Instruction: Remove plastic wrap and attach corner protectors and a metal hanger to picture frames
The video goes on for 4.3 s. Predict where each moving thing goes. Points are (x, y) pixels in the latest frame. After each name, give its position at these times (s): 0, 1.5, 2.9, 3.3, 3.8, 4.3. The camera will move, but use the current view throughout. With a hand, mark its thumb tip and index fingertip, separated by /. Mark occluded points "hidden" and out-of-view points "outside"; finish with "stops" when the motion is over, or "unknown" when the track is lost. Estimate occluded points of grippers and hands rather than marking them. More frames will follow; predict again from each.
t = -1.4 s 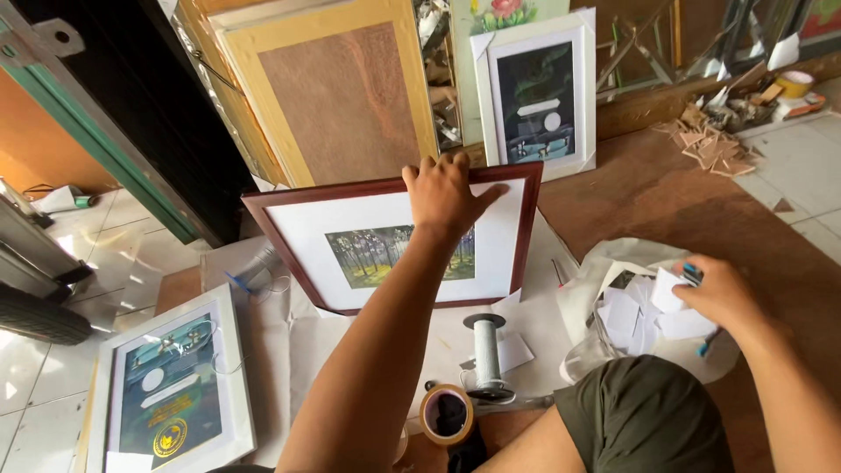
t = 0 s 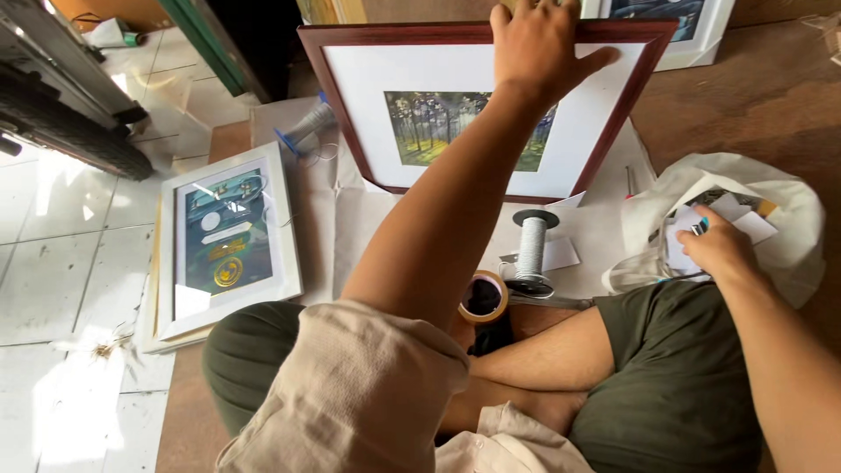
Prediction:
dark red framed forest picture: (473, 121) (462, 117) (512, 110) (534, 107) (542, 95) (523, 99)
metal stapler with blue tips: (700, 229) (725, 230) (767, 98) (698, 107) (683, 104) (665, 96)
white paper corner protector: hidden hidden (786, 2) (688, 40) (673, 34) (665, 29)
left hand: (622, 54)/(570, 22) (628, 46)/(568, 22) (635, 26)/(576, 56) (658, 21)/(617, 57) (676, 46)/(652, 35) (681, 36)/(646, 32)
right hand: (680, 234)/(696, 211) (721, 255)/(735, 222) (804, 3)/(812, 16) (691, 53)/(702, 44) (676, 51)/(698, 37) (648, 74)/(676, 50)

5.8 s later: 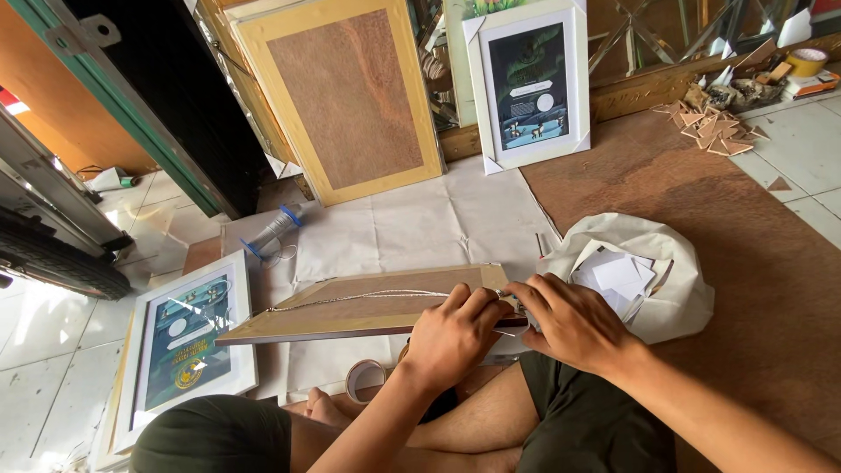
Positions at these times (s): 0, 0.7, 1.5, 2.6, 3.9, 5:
dark red framed forest picture: (374, 310) (369, 259) (382, 216) (364, 257) (357, 240) (429, 187)
metal stapler with blue tips: (523, 309) (561, 277) (544, 183) (508, 242) (537, 241) (573, 185)
white paper corner protector: (513, 326) (500, 258) (496, 164) (502, 254) (489, 219) (317, 137)
left hand: (501, 325)/(507, 308) (490, 265)/(488, 248) (493, 155)/(487, 157) (487, 258)/(478, 242) (467, 219)/(464, 182) (525, 138)/(501, 103)
right hand: (522, 327)/(509, 288) (513, 264)/(502, 239) (509, 155)/(506, 158) (498, 264)/(471, 228) (503, 216)/(501, 207) (539, 162)/(556, 157)

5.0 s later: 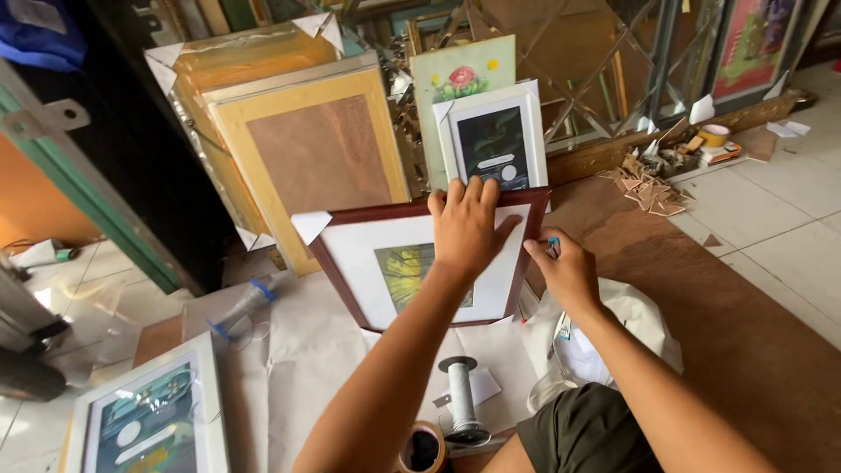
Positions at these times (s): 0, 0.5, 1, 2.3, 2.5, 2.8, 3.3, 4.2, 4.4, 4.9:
dark red framed forest picture: (423, 269) (425, 265) (425, 269) (428, 249) stops
metal stapler with blue tips: (556, 263) (547, 250) (549, 265) (583, 349) (594, 345) (599, 343) (607, 330) (614, 353) (648, 340) (674, 324)
white paper corner protector: (310, 226) (314, 218) (314, 219) (319, 203) stops
left hand: (514, 226)/(492, 198) (511, 215)/(490, 185) (514, 218)/(490, 192) (508, 205)/(485, 182) (508, 204)/(487, 180) (511, 209)/(487, 184) (507, 206)/(485, 182) (510, 209)/(486, 185) (507, 208)/(485, 186) (513, 198)/(483, 182)
right hand: (524, 242)/(537, 236) (525, 236)/(539, 234) (527, 238)/(537, 234) (589, 350)/(579, 347) (582, 355)/(595, 345) (594, 345)/(600, 336) (614, 337)/(609, 330) (612, 360)/(624, 355) (637, 350)/(657, 360) (650, 299)/(645, 294)

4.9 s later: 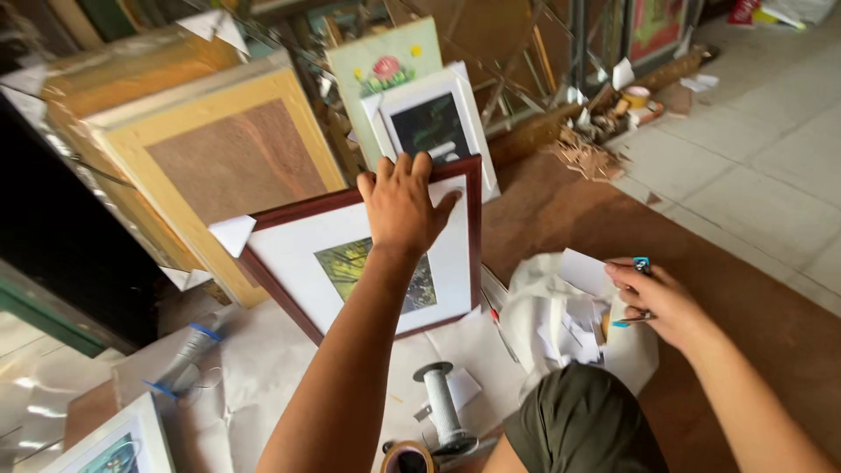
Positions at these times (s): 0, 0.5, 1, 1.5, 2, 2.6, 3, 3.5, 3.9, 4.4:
dark red framed forest picture: (372, 265) (397, 290) (406, 293) (411, 297) (409, 298) (402, 295) (392, 343) (366, 419) (390, 437) outside
metal stapler with blue tips: (636, 292) (514, 242) (528, 242) (525, 253) (523, 259) (519, 247) (542, 269) (577, 394) (603, 419) (578, 453)
white paper corner protector: (233, 234) (252, 208) (243, 230) (244, 239) (248, 237) (240, 234) (208, 312) (176, 447) outside outside
white paper corner protector: (587, 272) (502, 173) (480, 216) (497, 200) (497, 204) (490, 193) (496, 259) (517, 376) (540, 417) outside
left hand: (458, 190)/(424, 178) (457, 201)/(452, 179) (472, 209)/(461, 206) (494, 230)/(482, 198) (496, 217)/(485, 194) (495, 209)/(481, 191) (507, 271)/(506, 251) (537, 402)/(539, 380) (555, 438)/(557, 414) outside
right hand: (610, 271)/(604, 267) (501, 200)/(499, 201) (485, 227)/(503, 213) (499, 216)/(514, 231) (494, 214)/(515, 216) (502, 232)/(514, 198) (509, 278)/(519, 272) (527, 380)/(537, 363) (543, 410)/(535, 386) (576, 467)/(553, 428)

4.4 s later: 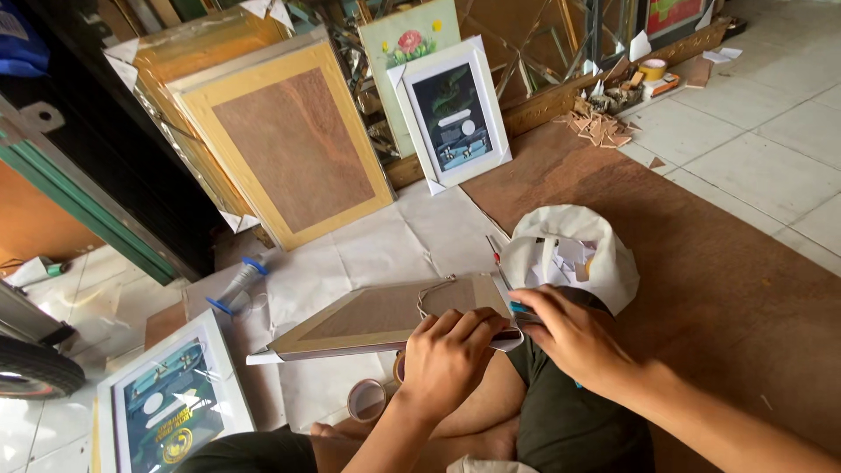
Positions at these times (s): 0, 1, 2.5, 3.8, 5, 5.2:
dark red framed forest picture: (388, 322) (380, 299) (395, 219) (374, 244) (373, 295) (371, 292)
metal stapler with blue tips: (528, 315) (537, 306) (494, 142) (487, 182) (478, 310) (477, 305)
white paper corner protector: (263, 357) (258, 315) (280, 165) (262, 214) (253, 302) (253, 296)
white paper corner protector: (507, 338) (503, 310) (473, 144) (483, 202) (486, 316) (484, 310)
left hand: (486, 330)/(502, 320) (485, 309)/(487, 294) (475, 137)/(471, 136) (472, 199)/(456, 195) (478, 330)/(464, 300) (476, 322)/(464, 292)
right hand: (528, 328)/(510, 296) (504, 314)/(494, 275) (481, 146)/(485, 124) (478, 213)/(460, 167) (476, 326)/(460, 298) (475, 318)/(461, 295)

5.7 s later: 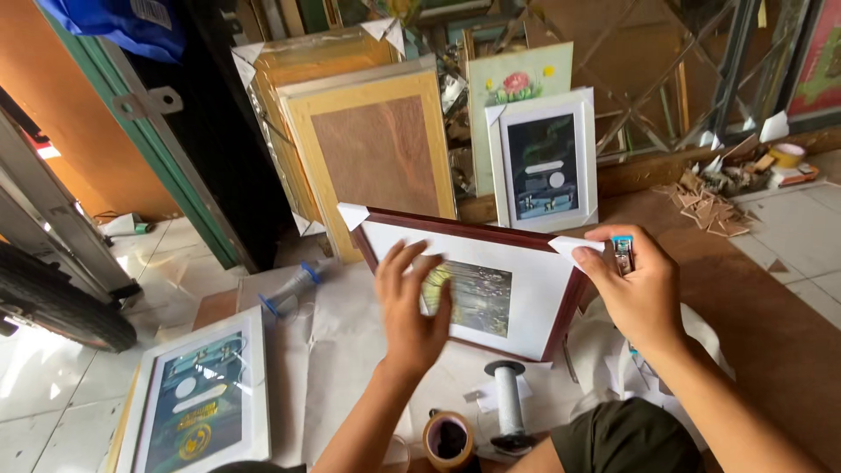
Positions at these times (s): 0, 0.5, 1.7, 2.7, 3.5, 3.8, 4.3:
dark red framed forest picture: (463, 293) (468, 290) (473, 245) outside hidden hidden hidden
metal stapler with blue tips: (626, 276) (575, 373) (547, 392) stops
white paper corner protector: (352, 214) (365, 209) (408, 113) hidden hidden hidden hidden
white paper corner protector: (574, 248) (597, 246) (584, 144) hidden hidden hidden hidden
left hand: (445, 280)/(441, 257) (384, 326)/(361, 312) (384, 293)/(390, 302) outside unknown
right hand: (577, 249)/(592, 237) (553, 321)/(558, 329) (565, 320)/(551, 330) unknown

